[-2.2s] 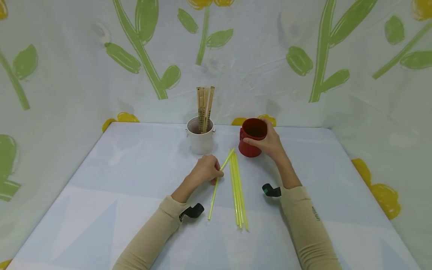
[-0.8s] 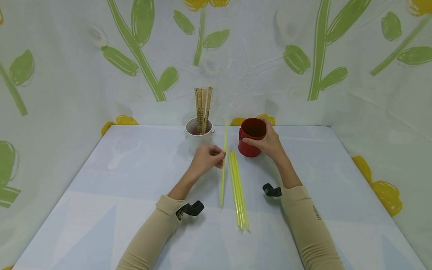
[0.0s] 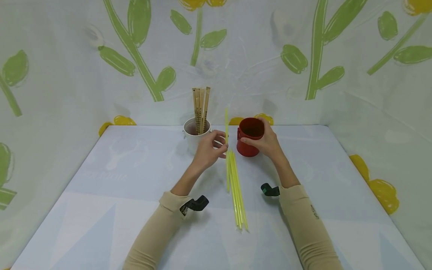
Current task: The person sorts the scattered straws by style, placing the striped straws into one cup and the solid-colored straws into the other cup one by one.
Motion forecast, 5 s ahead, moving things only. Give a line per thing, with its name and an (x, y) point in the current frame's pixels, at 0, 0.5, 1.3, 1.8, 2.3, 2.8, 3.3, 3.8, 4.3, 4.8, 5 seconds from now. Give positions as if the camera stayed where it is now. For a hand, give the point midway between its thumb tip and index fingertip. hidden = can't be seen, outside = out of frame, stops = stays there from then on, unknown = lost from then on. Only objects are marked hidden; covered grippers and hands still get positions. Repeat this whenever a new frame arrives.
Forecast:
yellow plastic straw: (227, 150) (231, 144) (236, 134) (238, 114) (243, 93) (252, 83) (252, 104) (253, 111) stops
left hand: (226, 142) (231, 137) (235, 124) (237, 108) (243, 88) (252, 80) (252, 100) (253, 108) (252, 111) (249, 111) (247, 112)

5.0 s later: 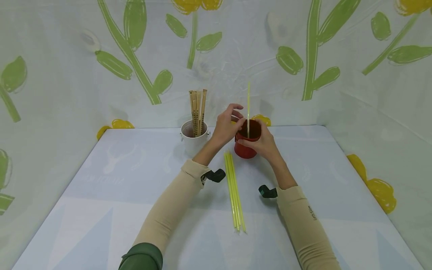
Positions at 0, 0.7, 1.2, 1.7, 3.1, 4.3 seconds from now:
yellow plastic straw: (230, 191) (230, 191) (230, 191) (230, 191) (230, 190) (217, 190)
left hand: (243, 113) (229, 127) (224, 140) (223, 149) (227, 168) (218, 176)

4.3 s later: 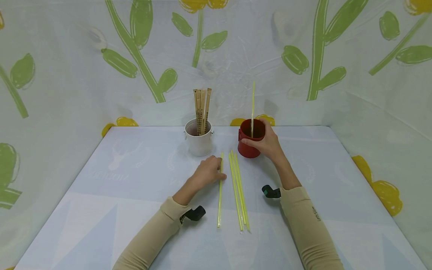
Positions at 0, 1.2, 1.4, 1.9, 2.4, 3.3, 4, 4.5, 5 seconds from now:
yellow plastic straw: (221, 189) (216, 189) (216, 189) (215, 188) (216, 184) (221, 172) (221, 162) (224, 149) (235, 135)
left hand: (222, 175) (220, 169) (220, 168) (220, 166) (221, 161) (222, 150) (220, 141) (223, 130) (234, 115)

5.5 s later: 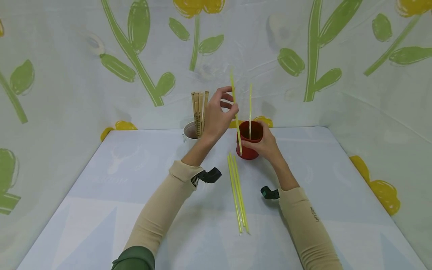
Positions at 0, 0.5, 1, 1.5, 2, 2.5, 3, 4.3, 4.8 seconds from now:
yellow plastic straw: (236, 113) (237, 95) (238, 101) (240, 111) (248, 112) stops
left hand: (234, 96) (233, 80) (235, 86) (239, 101) (240, 108) (237, 117) (236, 123) (228, 158) (229, 166)

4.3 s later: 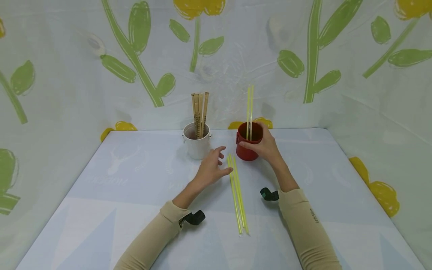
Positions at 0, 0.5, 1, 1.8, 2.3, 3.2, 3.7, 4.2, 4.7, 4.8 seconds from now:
yellow plastic straw: (234, 195) (234, 195) (234, 195) (230, 197) (221, 196) (217, 194) (217, 192) (215, 190) stops
left hand: (228, 158) (229, 167) (229, 169) (227, 172) (222, 180) (221, 176) (221, 173) stops

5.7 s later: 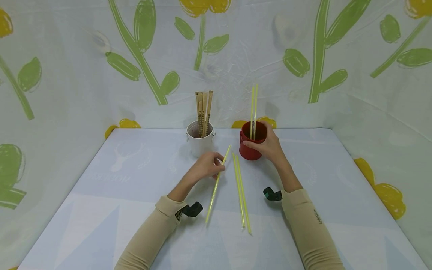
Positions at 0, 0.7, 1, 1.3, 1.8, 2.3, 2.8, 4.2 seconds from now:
yellow plastic straw: (217, 184) (223, 173) (226, 167) (231, 160) (238, 139) (240, 116) (242, 98) (247, 112)
left hand: (223, 166) (227, 156) (230, 151) (233, 144) (239, 127) (240, 104) (242, 89) (247, 109)

